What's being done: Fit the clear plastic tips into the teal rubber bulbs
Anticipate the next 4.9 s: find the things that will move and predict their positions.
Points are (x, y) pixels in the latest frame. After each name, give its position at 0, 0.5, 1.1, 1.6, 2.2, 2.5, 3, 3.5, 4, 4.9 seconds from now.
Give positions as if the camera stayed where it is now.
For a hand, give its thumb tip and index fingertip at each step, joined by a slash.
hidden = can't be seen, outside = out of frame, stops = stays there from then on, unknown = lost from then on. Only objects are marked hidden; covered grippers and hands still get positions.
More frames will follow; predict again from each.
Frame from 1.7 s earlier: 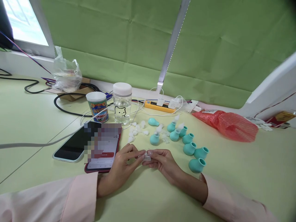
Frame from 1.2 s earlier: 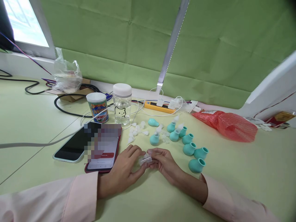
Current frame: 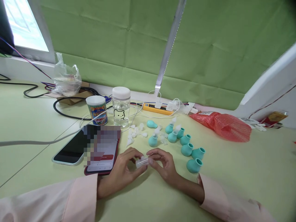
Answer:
teal rubber bulb: (194, 165) (194, 165) (191, 166) (150, 161) (153, 162) (154, 162) (156, 165) (153, 166) (155, 161) (157, 161)
clear plastic tip: (142, 162) (144, 166) (140, 156) (136, 151) (142, 161) (142, 160) (144, 163) (143, 160) (149, 156) (151, 153)
left hand: (146, 165)/(145, 161) (146, 169)/(147, 163) (144, 158)/(147, 153) (139, 153)/(138, 148) (142, 160)/(143, 158) (144, 161)/(144, 159) (147, 166)/(148, 162) (145, 162)/(144, 151) (133, 149)/(137, 141) (131, 159)/(140, 159)
right hand: (149, 159)/(148, 156) (178, 149)/(176, 148) (195, 162)/(185, 160) (147, 171)/(144, 153) (154, 166)/(149, 164) (154, 165)/(152, 165) (154, 173)/(155, 171) (148, 179)/(146, 175) (146, 165)/(150, 166) (148, 159)/(152, 163)

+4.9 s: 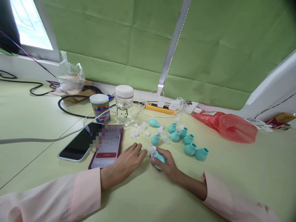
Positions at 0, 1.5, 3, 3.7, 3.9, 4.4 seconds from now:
teal rubber bulb: (160, 160) (160, 158) (160, 161) (160, 163) (162, 175) (162, 179)
clear plastic tip: (154, 152) (153, 156) (153, 161) (153, 161) (153, 164) (152, 165)
left hand: (134, 158)/(142, 157) (146, 160)/(150, 151) (148, 164)/(152, 163) (149, 156)/(151, 167) (148, 154)/(150, 164) (146, 154)/(149, 164)
right hand: (150, 158)/(154, 162) (157, 158)/(156, 159) (157, 163)/(159, 164) (150, 169)/(153, 171) (146, 174)/(154, 176) (145, 172)/(153, 180)

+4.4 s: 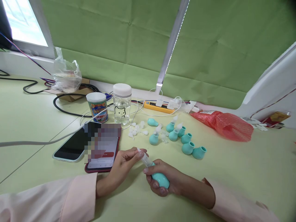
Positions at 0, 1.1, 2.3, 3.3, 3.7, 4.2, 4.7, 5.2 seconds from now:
teal rubber bulb: (160, 178) (157, 161) (162, 164) (185, 158) (199, 127) (190, 131) stops
clear plastic tip: (150, 164) (149, 156) (152, 163) (177, 148) (204, 120) (195, 126) stops
white cone nozzle: (144, 157) (143, 152) (147, 163) (172, 143) (207, 115) (198, 123) stops
left hand: (144, 153)/(147, 163) (144, 152)/(145, 154) (149, 166)/(152, 171) (142, 151)/(149, 158) (146, 158)/(150, 162) (147, 159)/(151, 163) (144, 161)/(150, 161) (145, 165)/(148, 147)
right hand: (143, 171)/(151, 180) (147, 160)/(148, 158) (153, 167)/(150, 166) (174, 152)/(173, 150) (201, 122)/(205, 123) (194, 125)/(195, 120) (167, 139)/(165, 140) (165, 142)/(164, 140)

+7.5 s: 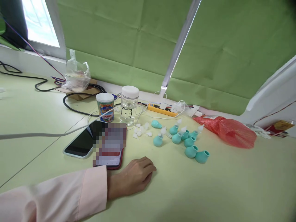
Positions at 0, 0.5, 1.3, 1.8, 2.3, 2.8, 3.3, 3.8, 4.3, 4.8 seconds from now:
clear plastic tip: hidden hidden (150, 157) (151, 155) (153, 155) (154, 154) (156, 151) (156, 154) (152, 157) (148, 161)
left hand: (150, 172)/(156, 174) (148, 167)/(156, 170) (149, 157)/(151, 159) (149, 154)/(149, 153) (148, 153)/(151, 153) (147, 155)/(152, 154) (145, 158)/(154, 150) (149, 162)/(156, 154) (151, 162)/(153, 156) (149, 163)/(149, 159)

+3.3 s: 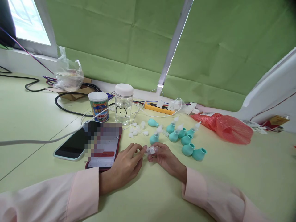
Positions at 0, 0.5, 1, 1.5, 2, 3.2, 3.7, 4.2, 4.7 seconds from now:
teal rubber bulb: (188, 150) (188, 150) (188, 150) (188, 150) (187, 149) (161, 158) (159, 158) (159, 161) (173, 144)
clear plastic tip: (152, 150) (152, 153) (147, 157) (144, 161) (145, 156) (146, 156) (148, 160) (146, 161) (177, 139)
left hand: (141, 158)/(150, 150) (145, 162)/(152, 154) (147, 162)/(148, 155) (145, 163)/(144, 159) (146, 160)/(148, 152) (144, 157)/(148, 152) (146, 164)/(154, 158) (147, 167)/(148, 157) (144, 168)/(149, 162)
right hand: (153, 149)/(152, 149) (154, 152)/(155, 156) (152, 153)/(150, 155) (196, 149)/(196, 143) (190, 150)/(190, 145) (159, 158)/(156, 153) (152, 163)/(152, 159) (153, 171)/(149, 162) (177, 145)/(174, 140)

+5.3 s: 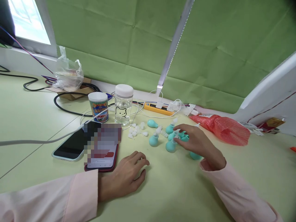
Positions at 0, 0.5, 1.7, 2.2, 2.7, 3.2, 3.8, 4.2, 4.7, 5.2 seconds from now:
left hand: (144, 170)/(150, 167) (145, 176)/(145, 175) stops
right hand: (176, 139)/(173, 132) (132, 141)/(129, 136) (178, 134)/(176, 137) (177, 135)/(176, 138) unknown

